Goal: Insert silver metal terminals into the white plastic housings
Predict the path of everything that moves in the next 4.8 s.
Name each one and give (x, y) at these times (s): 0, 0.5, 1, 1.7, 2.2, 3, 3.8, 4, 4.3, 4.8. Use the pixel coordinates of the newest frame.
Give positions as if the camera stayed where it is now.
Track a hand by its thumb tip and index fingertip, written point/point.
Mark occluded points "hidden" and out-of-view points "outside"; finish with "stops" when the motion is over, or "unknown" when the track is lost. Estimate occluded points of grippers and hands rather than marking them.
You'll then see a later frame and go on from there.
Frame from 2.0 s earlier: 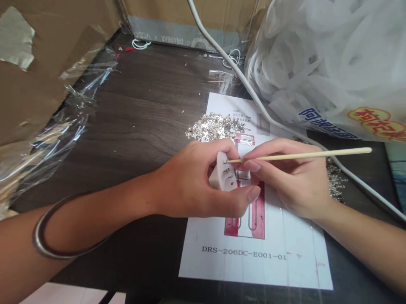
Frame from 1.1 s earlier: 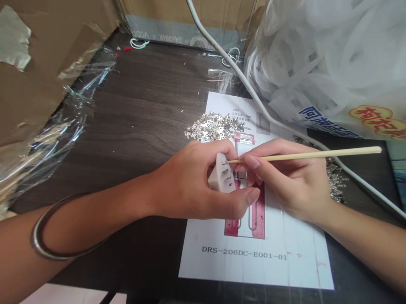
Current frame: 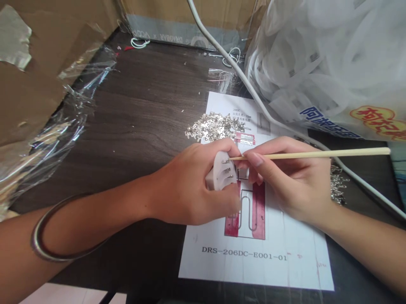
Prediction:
thin wooden stick: (310, 155) (316, 161) (315, 160) (314, 160) (315, 159) (315, 158) (307, 153) (308, 155) (308, 154) (311, 158)
left hand: (239, 190)/(247, 179) (230, 188)/(248, 172) (234, 188)/(241, 173) (236, 187)/(238, 174) (250, 190)/(240, 172) (252, 190)/(240, 172) (245, 183)/(236, 170) (246, 185)/(236, 170) (242, 185)/(236, 172) (244, 189)/(238, 173)
right hand: (246, 158)/(245, 165) (252, 161)/(252, 170) (248, 162)/(248, 169) (246, 163)/(248, 171) (247, 164)/(249, 169) (247, 161)/(248, 168) (244, 158)/(244, 157) (242, 159)/(242, 165) (244, 160)/(243, 165) (245, 161)/(246, 169)

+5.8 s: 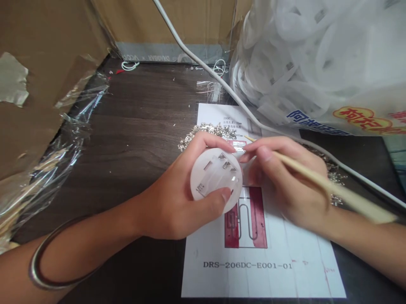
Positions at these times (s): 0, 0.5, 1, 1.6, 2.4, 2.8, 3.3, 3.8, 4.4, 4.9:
round white plastic housing: (216, 179) (222, 181) (220, 181) (220, 191) (219, 193) (218, 192) (216, 190) (254, 198) (287, 168) (270, 169)
thin wooden stick: (317, 179) (299, 184) (308, 186) (308, 187) (305, 183) (305, 185) (308, 172) (312, 183) (314, 165) (307, 156)
left hand: (230, 194)/(234, 156) (243, 182)/(233, 157) (252, 217)/(254, 152) (255, 228)/(250, 162) (254, 209)/(241, 170) (247, 203)/(243, 171) (249, 200)/(236, 162) (262, 208)/(280, 147) (235, 193)/(245, 144) (231, 176)/(241, 165)
right hand: (259, 152)/(249, 151) (237, 170)/(238, 160) (233, 187)/(237, 176) (230, 197)/(233, 182) (227, 197)/(232, 187) (224, 194)/(230, 186) (226, 190)/(230, 183) (235, 192)/(236, 177) (261, 178)/(250, 172) (256, 180)/(259, 177)

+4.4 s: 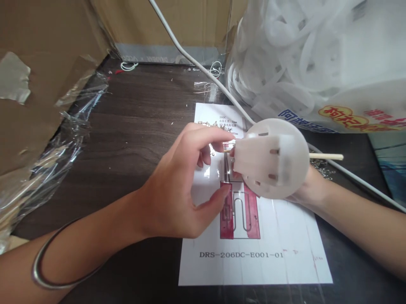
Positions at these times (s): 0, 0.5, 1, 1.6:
round white plastic housing: (273, 159) (259, 161) (260, 168) (262, 171)
thin wooden stick: (295, 155) (291, 148) (288, 151) (291, 153)
left hand: (229, 185)/(236, 138) (224, 169)/(233, 158) (228, 181)/(230, 166) (224, 182)/(230, 174)
right hand: (250, 169)/(241, 164) (247, 171)/(250, 169) (246, 167)/(252, 171) (239, 166)/(250, 170)

